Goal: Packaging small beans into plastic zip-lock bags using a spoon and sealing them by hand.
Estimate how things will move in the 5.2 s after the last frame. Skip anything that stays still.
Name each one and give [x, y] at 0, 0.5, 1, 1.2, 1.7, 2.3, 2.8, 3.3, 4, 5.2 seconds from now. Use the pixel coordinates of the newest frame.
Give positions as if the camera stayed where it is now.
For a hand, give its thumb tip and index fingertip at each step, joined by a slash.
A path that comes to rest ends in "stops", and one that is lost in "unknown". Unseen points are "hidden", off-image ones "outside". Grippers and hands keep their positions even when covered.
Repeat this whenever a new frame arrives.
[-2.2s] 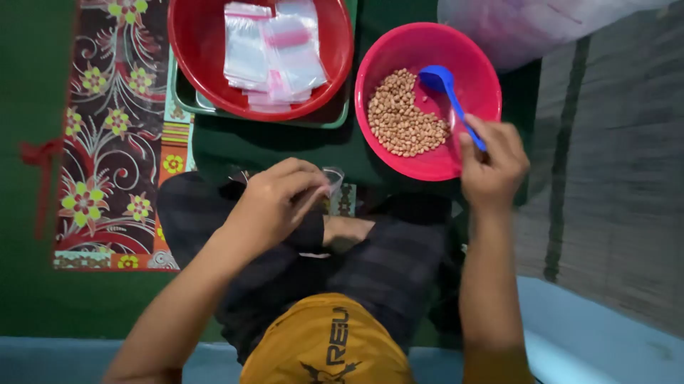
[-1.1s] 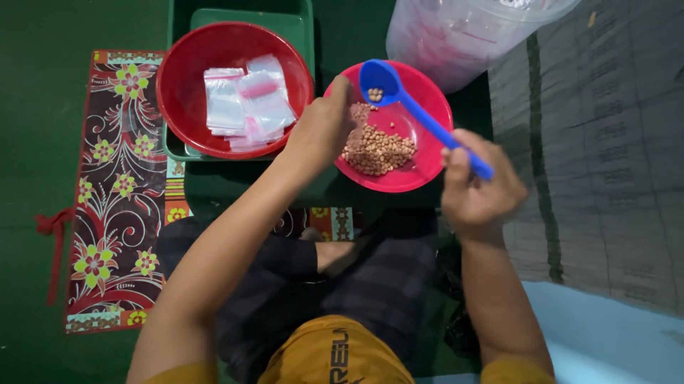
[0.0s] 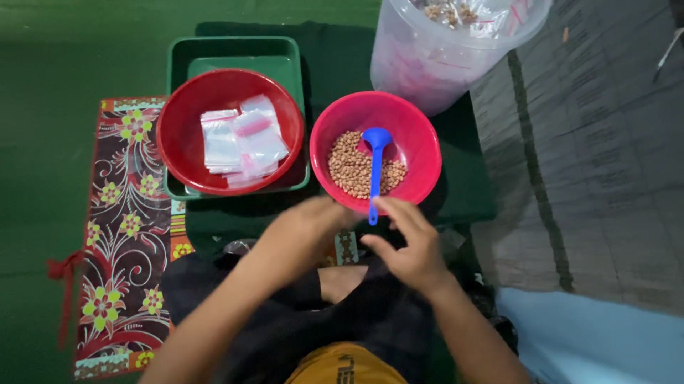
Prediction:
small clear zip-lock bag: [344, 226] [336, 260] [464, 66] hidden hidden hidden hidden hidden hidden hidden
small clear zip-lock bag: hidden hidden hidden hidden hidden [241, 163] [293, 209] [322, 239] [326, 250] [329, 271]
left hand: [346, 227]/[356, 221] [331, 257]/[333, 254] [321, 271]/[320, 247] [315, 278]/[315, 259] [229, 165]/[224, 152] [258, 160]/[243, 158] [282, 220]/[280, 214] [230, 146]/[197, 122] [295, 254]/[299, 245] [227, 142]/[207, 131]
right hand: [365, 234]/[373, 202] [337, 253]/[341, 255] [486, 76]/[487, 78] [462, 110]/[466, 91] [439, 213]/[444, 209] [399, 246]/[397, 242] [306, 252]/[333, 200] [325, 239]/[328, 229] [336, 240]/[328, 242] [338, 257]/[335, 253]

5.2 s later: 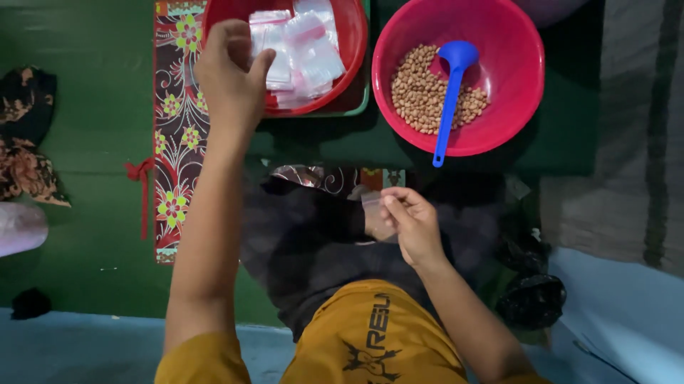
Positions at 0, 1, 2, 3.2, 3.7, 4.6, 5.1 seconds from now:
blue plastic spoon: [452, 94] [452, 94] [452, 94] [452, 94] [460, 90] [476, 72] [488, 75]
small clear zip-lock bag: [375, 211] [367, 207] [358, 193] [353, 206] [345, 149] [416, 80] [413, 83]
left hand: [272, 52]/[250, 36] [367, 219]/[360, 215] [363, 211]/[359, 209] [350, 214]/[353, 210] [356, 160]/[353, 149] [415, 80]/[412, 82] [414, 85]/[409, 86]
right hand: [387, 198]/[384, 193] [367, 210]/[368, 209] [358, 210]/[361, 212] [417, 170]/[435, 145] [486, 115]/[479, 107] [525, 129]/[518, 117] [545, 127]/[539, 115]

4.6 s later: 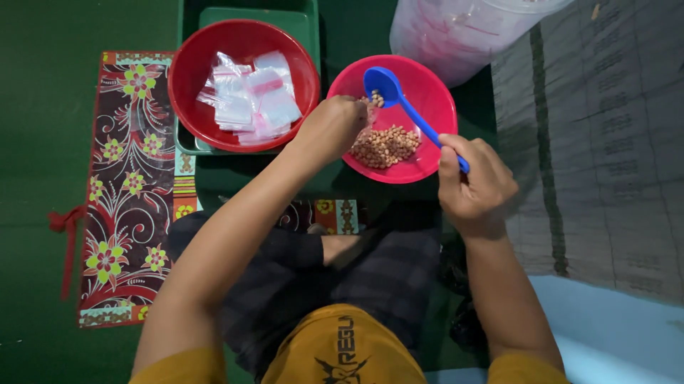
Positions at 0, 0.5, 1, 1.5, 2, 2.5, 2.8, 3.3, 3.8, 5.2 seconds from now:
blue plastic spoon: [409, 111] [418, 114] [403, 128] [394, 123] [392, 129] stops
small clear zip-lock bag: [363, 119] [361, 122] [358, 104] [368, 123] [351, 176] [330, 197] [314, 202] [312, 206] [318, 206] [324, 209]
left hand: [363, 119]/[360, 121] [362, 123]/[358, 124] [365, 95]/[357, 104] [355, 133]/[370, 115] [348, 175]/[349, 171] [324, 191]/[322, 189] [312, 193]/[313, 192] [310, 198]/[307, 196] [311, 193]/[308, 189] [321, 193]/[322, 190]
right hand: [446, 142]/[440, 135] [459, 142]/[454, 135] [398, 174]/[397, 162] [380, 158]/[398, 127] [354, 173]/[357, 171] [336, 188]/[335, 187] [320, 191]/[319, 193] [320, 199]/[318, 199] [326, 190]/[320, 189] [330, 197]/[326, 196]

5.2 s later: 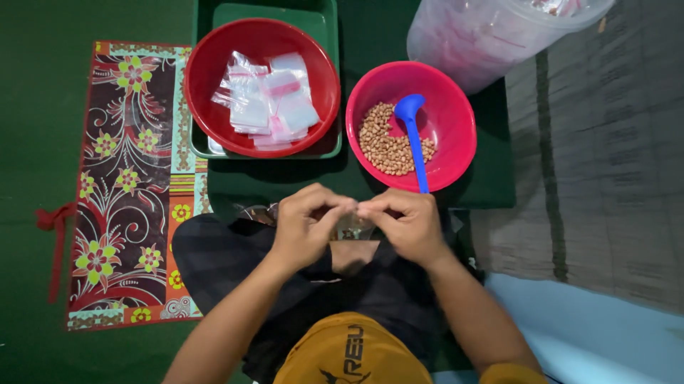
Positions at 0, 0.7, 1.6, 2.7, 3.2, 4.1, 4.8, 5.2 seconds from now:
blue plastic spoon: [414, 139] [414, 139] [414, 139] [414, 139] [414, 139] [425, 118] [468, 118] [439, 132]
small clear zip-lock bag: [356, 222] [472, 137] hidden hidden hidden hidden hidden hidden
small clear zip-lock bag: hidden hidden [266, 108] [352, 249] [354, 255] [333, 246] [386, 124] [392, 124]
left hand: [353, 206]/[355, 203] [334, 239]/[336, 227] [268, 106]/[274, 110] [346, 257]/[343, 262] [355, 282]/[355, 257] [334, 254]/[335, 252] [383, 127]/[383, 105] [394, 124]/[384, 96]
right hand: [360, 210]/[358, 209] [489, 138]/[482, 114] [411, 244]/[415, 235] [357, 258]/[351, 256] [372, 257]/[382, 263] [436, 143]/[432, 128] [536, 152]/[515, 137] [464, 192]/[462, 170]

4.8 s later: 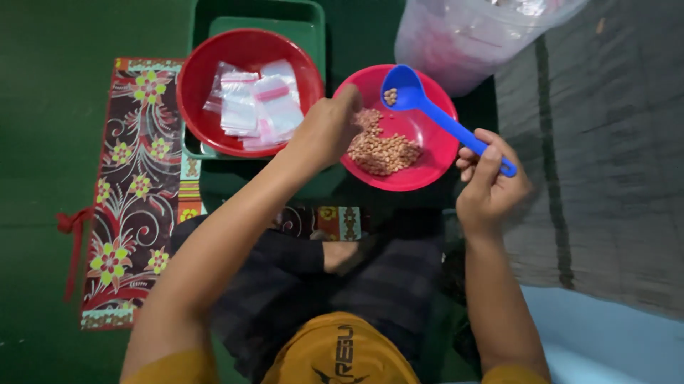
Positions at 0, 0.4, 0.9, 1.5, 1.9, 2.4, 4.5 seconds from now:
blue plastic spoon: [438, 115] [403, 128] [406, 145] [397, 146] stops
small clear zip-lock bag: [361, 124] [365, 124] [360, 136] [362, 231] [327, 245] [322, 263] hidden
left hand: [359, 127]/[357, 105] [367, 124]/[355, 97] [361, 124]/[361, 121] [363, 235]/[363, 222] [325, 243]/[326, 237] [314, 249]/[317, 249] [276, 126]/[274, 119]
right hand: [495, 145]/[478, 132] [418, 183]/[417, 162] [406, 184]/[404, 168] [363, 225]/[362, 218] [332, 240]/[332, 240] [323, 252]/[321, 257] [573, 8]/[569, 8]

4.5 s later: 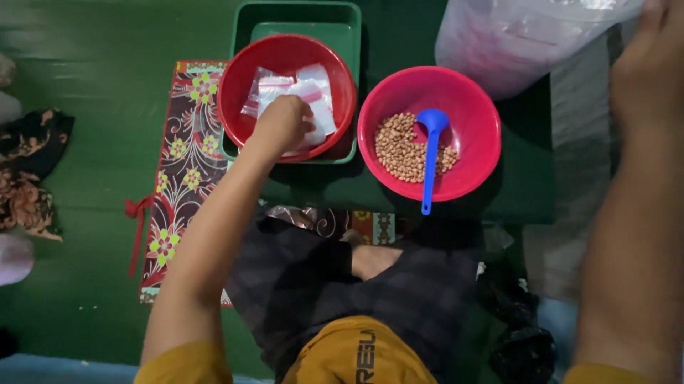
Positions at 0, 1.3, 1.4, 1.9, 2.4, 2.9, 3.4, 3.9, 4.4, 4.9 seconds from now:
blue plastic spoon: [432, 153] [432, 153] [432, 153] [432, 153] [432, 153] [432, 153] [432, 153] [438, 138] [439, 119] [474, 116]
small clear zip-lock bag: [307, 119] [325, 250] [326, 252] [333, 251] [328, 250] [341, 248] [341, 250] [337, 206] [370, 164] [392, 128]
left hand: [311, 128]/[309, 121] [318, 253]/[320, 247] [317, 255]/[318, 258] [332, 258]/[329, 260] [327, 261]/[318, 259] [337, 269]/[343, 258] [334, 259]/[333, 260] [337, 209]/[339, 203] [358, 153]/[365, 152] [384, 124]/[383, 125]
right hand: [652, 1]/[648, 1] [329, 246]/[326, 244] [331, 249]/[329, 247] [339, 251]/[337, 254] [336, 261]/[343, 265] [356, 256]/[364, 258] [398, 237]/[415, 217] [432, 178]/[425, 162] [469, 136]/[457, 126] [535, 149]/[517, 131]

